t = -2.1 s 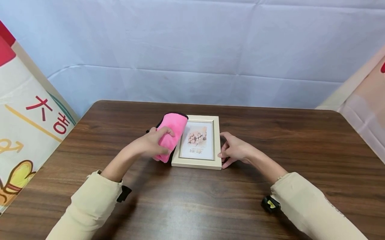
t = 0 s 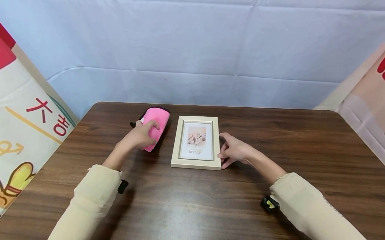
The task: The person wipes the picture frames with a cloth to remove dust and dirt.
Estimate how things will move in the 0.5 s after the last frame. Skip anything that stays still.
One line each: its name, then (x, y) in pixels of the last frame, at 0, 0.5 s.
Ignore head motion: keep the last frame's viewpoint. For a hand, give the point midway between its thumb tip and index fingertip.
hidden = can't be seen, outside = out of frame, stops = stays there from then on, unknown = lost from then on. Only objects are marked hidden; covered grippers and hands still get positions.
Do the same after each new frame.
pink cloth with black trim: (153, 127) (138, 130)
left hand: (160, 136) (145, 140)

